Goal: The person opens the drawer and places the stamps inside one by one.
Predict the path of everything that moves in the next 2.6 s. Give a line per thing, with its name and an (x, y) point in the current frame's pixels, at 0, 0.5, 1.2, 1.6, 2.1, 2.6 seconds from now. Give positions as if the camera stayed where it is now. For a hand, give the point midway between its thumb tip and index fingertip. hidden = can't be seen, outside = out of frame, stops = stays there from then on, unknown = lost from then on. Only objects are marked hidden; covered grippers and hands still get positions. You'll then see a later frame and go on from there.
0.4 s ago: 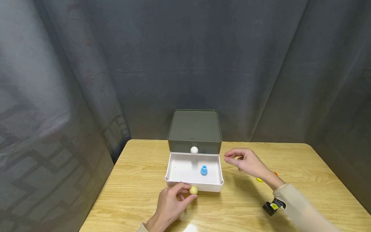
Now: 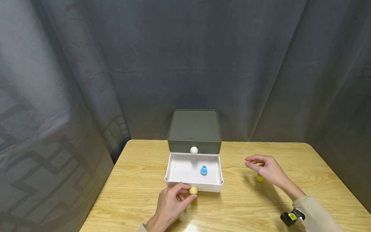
yellow stamp: (260, 179) (260, 179) (260, 176) (260, 177) (254, 171) (238, 162)
right hand: (249, 164) (264, 173) (264, 177) (264, 177) (257, 171) (242, 163)

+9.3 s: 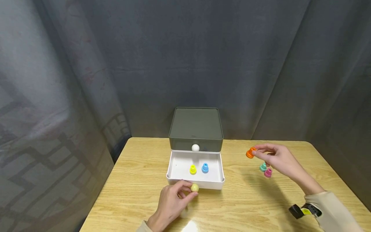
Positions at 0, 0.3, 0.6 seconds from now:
orange stamp: (251, 153) (239, 152) (222, 155)
right hand: (257, 153) (245, 152) (227, 155)

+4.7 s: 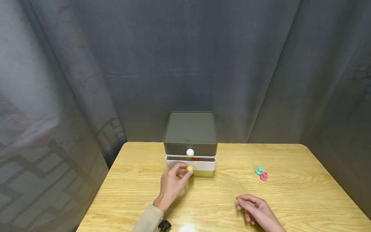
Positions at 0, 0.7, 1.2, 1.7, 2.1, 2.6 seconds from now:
left hand: (192, 172) (192, 168) (191, 161) (194, 155) (194, 155) (193, 161)

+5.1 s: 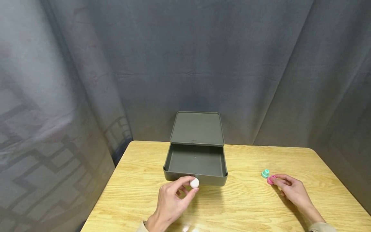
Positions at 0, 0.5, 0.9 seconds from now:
pink stamp: (271, 180) (270, 172) (262, 163)
right hand: (277, 179) (276, 172) (269, 162)

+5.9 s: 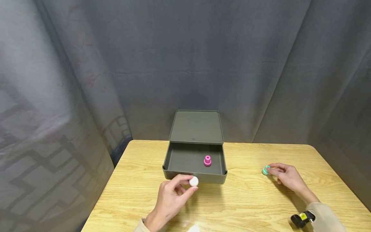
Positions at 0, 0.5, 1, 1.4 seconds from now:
teal stamp: (265, 170) (259, 161) (252, 154) (242, 149)
right hand: (272, 169) (264, 161) (257, 153) (248, 149)

